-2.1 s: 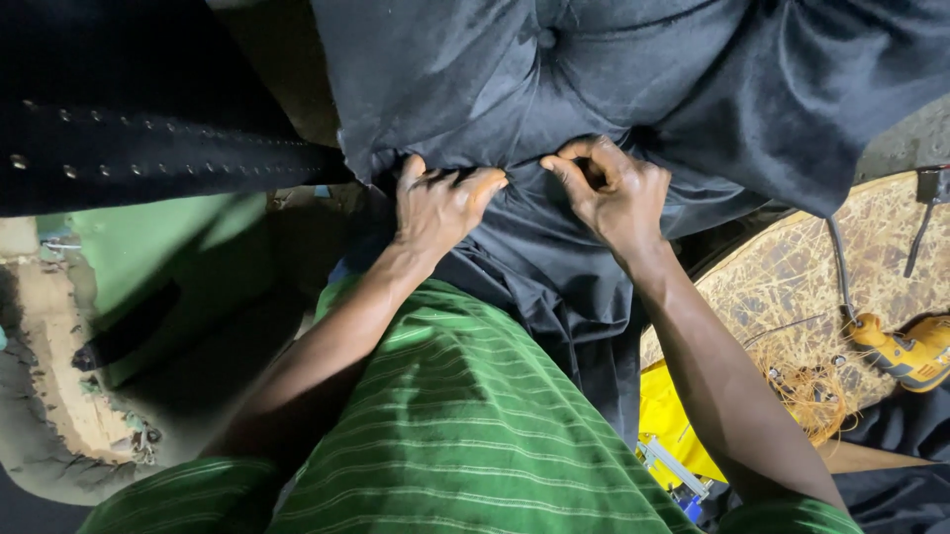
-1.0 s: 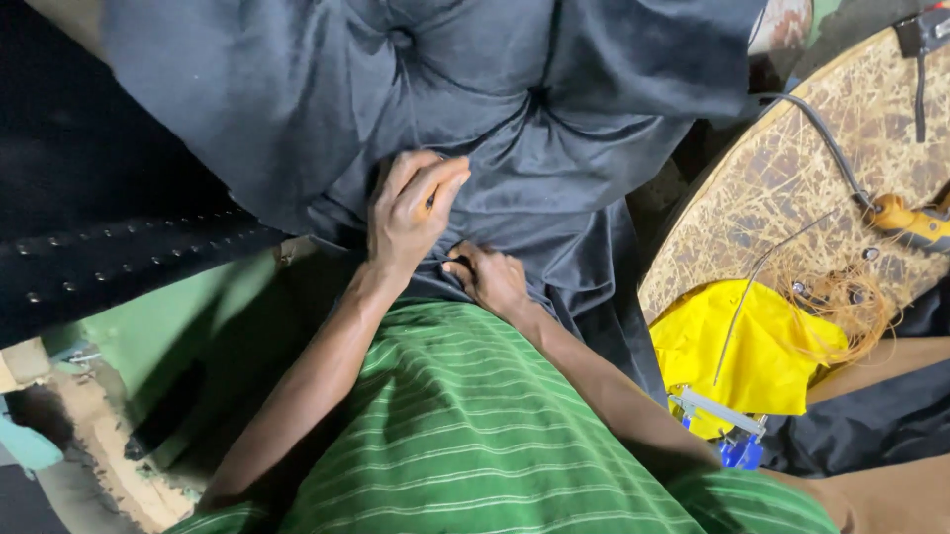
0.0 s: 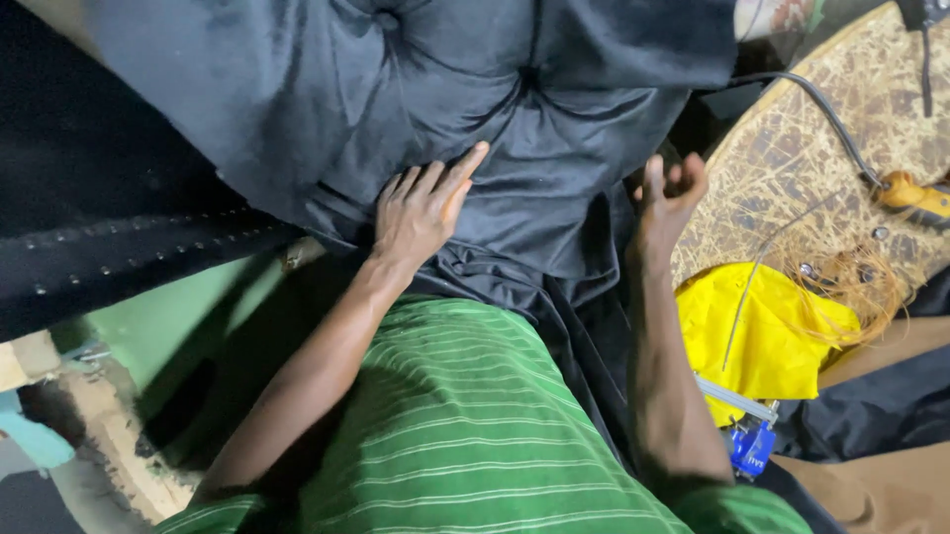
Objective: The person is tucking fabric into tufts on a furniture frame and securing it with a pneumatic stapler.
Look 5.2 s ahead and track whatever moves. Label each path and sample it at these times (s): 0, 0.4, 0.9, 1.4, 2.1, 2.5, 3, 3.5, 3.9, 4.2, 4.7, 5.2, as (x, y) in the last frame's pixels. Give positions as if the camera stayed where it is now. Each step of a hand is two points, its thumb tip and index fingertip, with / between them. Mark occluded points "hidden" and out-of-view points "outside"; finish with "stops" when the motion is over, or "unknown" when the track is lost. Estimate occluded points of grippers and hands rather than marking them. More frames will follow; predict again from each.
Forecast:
left hand: (468, 179)/(483, 143) (461, 182)/(471, 159) (450, 187)/(460, 168) (446, 190)/(455, 174) (448, 190)/(451, 171) (482, 207)/(484, 169) (415, 212)/(412, 190) (372, 195)/(335, 185) (372, 198)/(360, 190) (392, 139)/(362, 138) (381, 100)/(349, 100) (313, 121)/(294, 121)
right hand: (651, 158)/(683, 163) (665, 99)/(657, 125) (675, 110)/(739, 3) (644, 29)/(659, 61) (637, 19)/(651, 39) (622, 30)/(641, 47) (684, 115)/(698, 108) (433, 189)/(431, 173) (436, 193)/(435, 176) (445, 190)/(443, 180) (445, 182)/(445, 177) (468, 189)/(465, 186)

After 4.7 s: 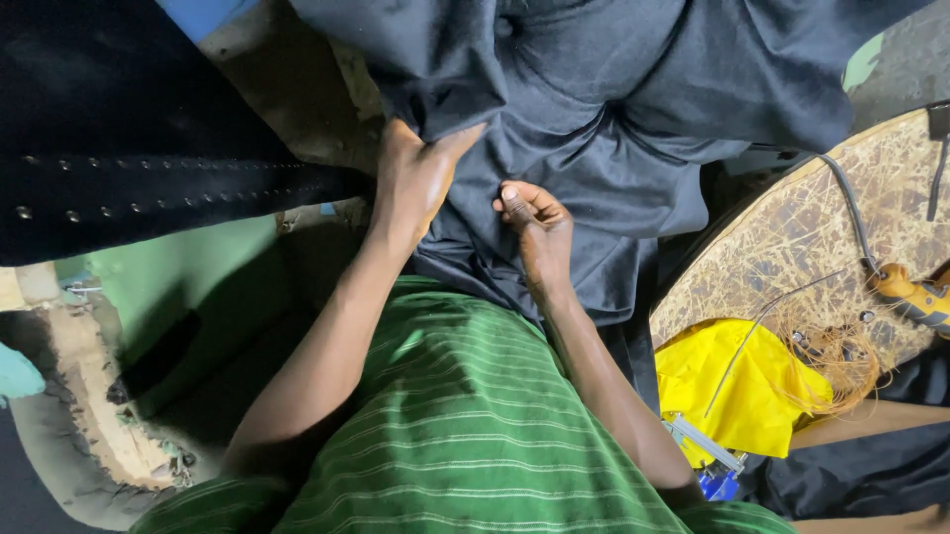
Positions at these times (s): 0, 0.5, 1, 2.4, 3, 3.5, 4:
left hand: (483, 99)/(438, 87) (396, 99)/(376, 95) (372, 150)/(293, 130) (476, 169)/(480, 163) (450, 196)/(448, 210) (443, 210)/(429, 202) (438, 165)/(397, 153)
right hand: (505, 188)/(503, 183) (522, 199)/(518, 195) (522, 199)/(521, 193) (491, 155)/(480, 166) (481, 177)/(477, 199) (492, 167)/(492, 184) (479, 157)/(483, 177)

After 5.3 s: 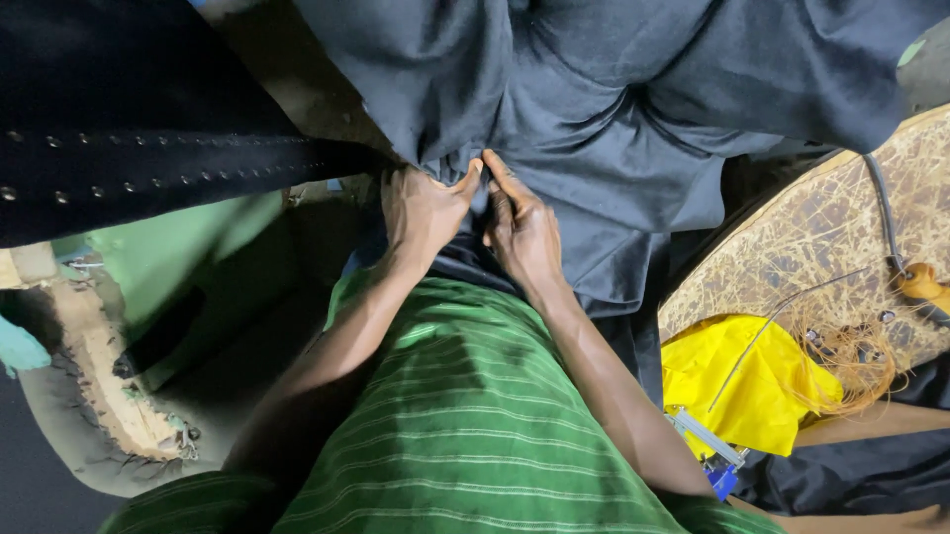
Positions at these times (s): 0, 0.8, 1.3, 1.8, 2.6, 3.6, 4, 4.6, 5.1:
dark grey velvet fabric: (567, 119) (569, 113) (567, 106) (555, 108) (550, 114) (540, 98) (536, 91) (534, 88) (540, 100)
left hand: (472, 163)/(447, 172) (480, 165)/(369, 142) (494, 120)/(426, 132) (484, 117)/(439, 143) (479, 127)/(425, 141) (476, 136)/(431, 167) (470, 151)/(426, 161) (471, 134)/(410, 144) (470, 144)/(427, 170)
right hand: (492, 190)/(480, 151) (486, 238)/(486, 154) (469, 237)/(478, 176) (469, 248)/(474, 191) (640, 205)/(661, 220) (662, 172)/(658, 168) (677, 165)/(676, 164) (677, 160)/(683, 147) (705, 177)/(708, 170)

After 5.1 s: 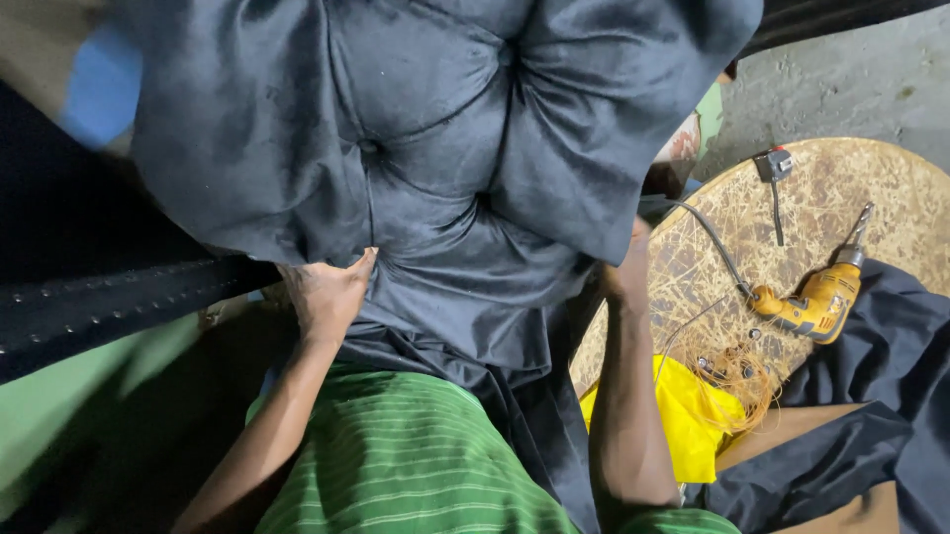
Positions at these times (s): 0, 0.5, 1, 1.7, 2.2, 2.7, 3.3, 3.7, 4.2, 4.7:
dark grey velvet fabric: (427, 200) (438, 199) (441, 210) (446, 208) (440, 209) (441, 204) (449, 208) stops
left hand: (368, 246)/(333, 273) (373, 242)/(306, 240) (358, 239)/(314, 255) (370, 240)/(309, 252) (374, 238)/(313, 244) (373, 238)/(316, 251) (381, 244)/(298, 238) (379, 259)/(290, 242) (367, 272)/(348, 269) (385, 253)/(353, 286)
right hand: (581, 242)/(583, 236) (561, 200)/(563, 205) (514, 331)/(559, 290) (520, 338)/(524, 319) (489, 284)/(516, 265) (492, 282)/(518, 257) (463, 270)/(460, 254) (412, 240)/(411, 251) stops

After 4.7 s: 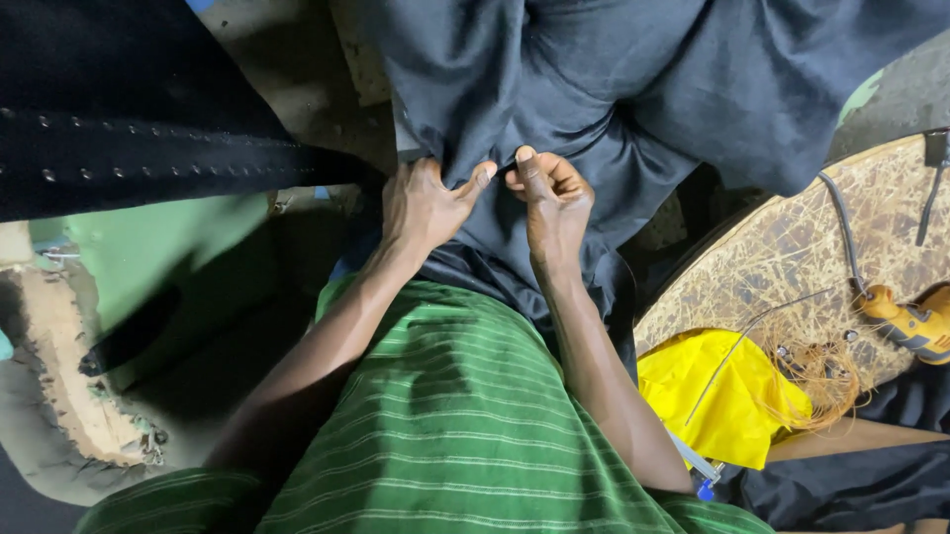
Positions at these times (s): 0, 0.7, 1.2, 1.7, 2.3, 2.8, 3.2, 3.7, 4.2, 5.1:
dark grey velvet fabric: (572, 122) (564, 118) (548, 117) (557, 126) (569, 115) (562, 124) stops
right hand: (519, 149)/(517, 165) (520, 170)/(521, 161) (845, 287)/(819, 354) (582, 230)/(582, 210) (659, 203)/(663, 206) (655, 187)/(697, 185) (646, 182)/(678, 168) (661, 194)/(705, 171) (620, 192)/(678, 173) (677, 199)/(686, 226)

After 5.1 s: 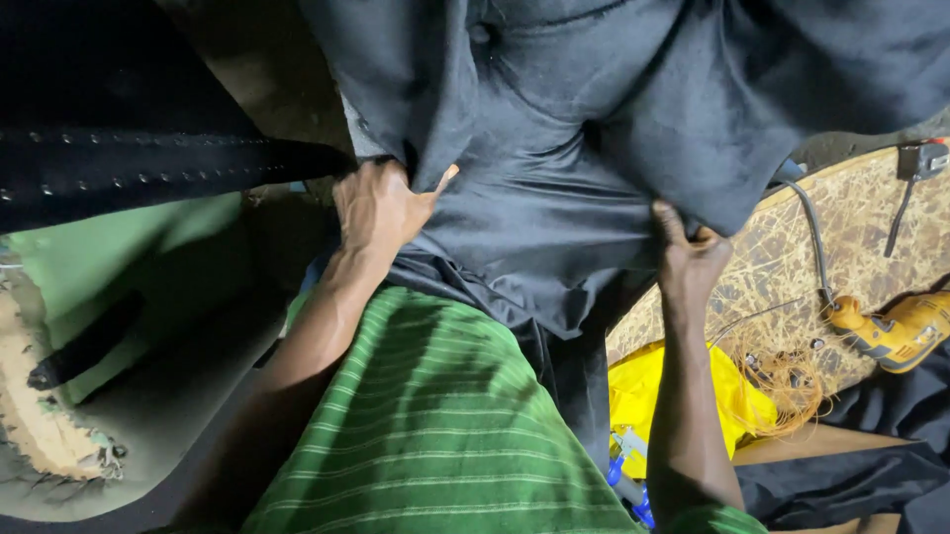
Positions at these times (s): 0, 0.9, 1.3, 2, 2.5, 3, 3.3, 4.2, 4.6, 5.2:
right hand: (652, 211)/(661, 239) (536, 170)/(531, 169) (530, 153)/(525, 174) (525, 152)/(523, 174) (525, 158)/(521, 174) (571, 140)/(578, 128) (562, 155)/(567, 133) (530, 243)/(541, 230) (526, 237)/(529, 224) (576, 261)/(606, 253)

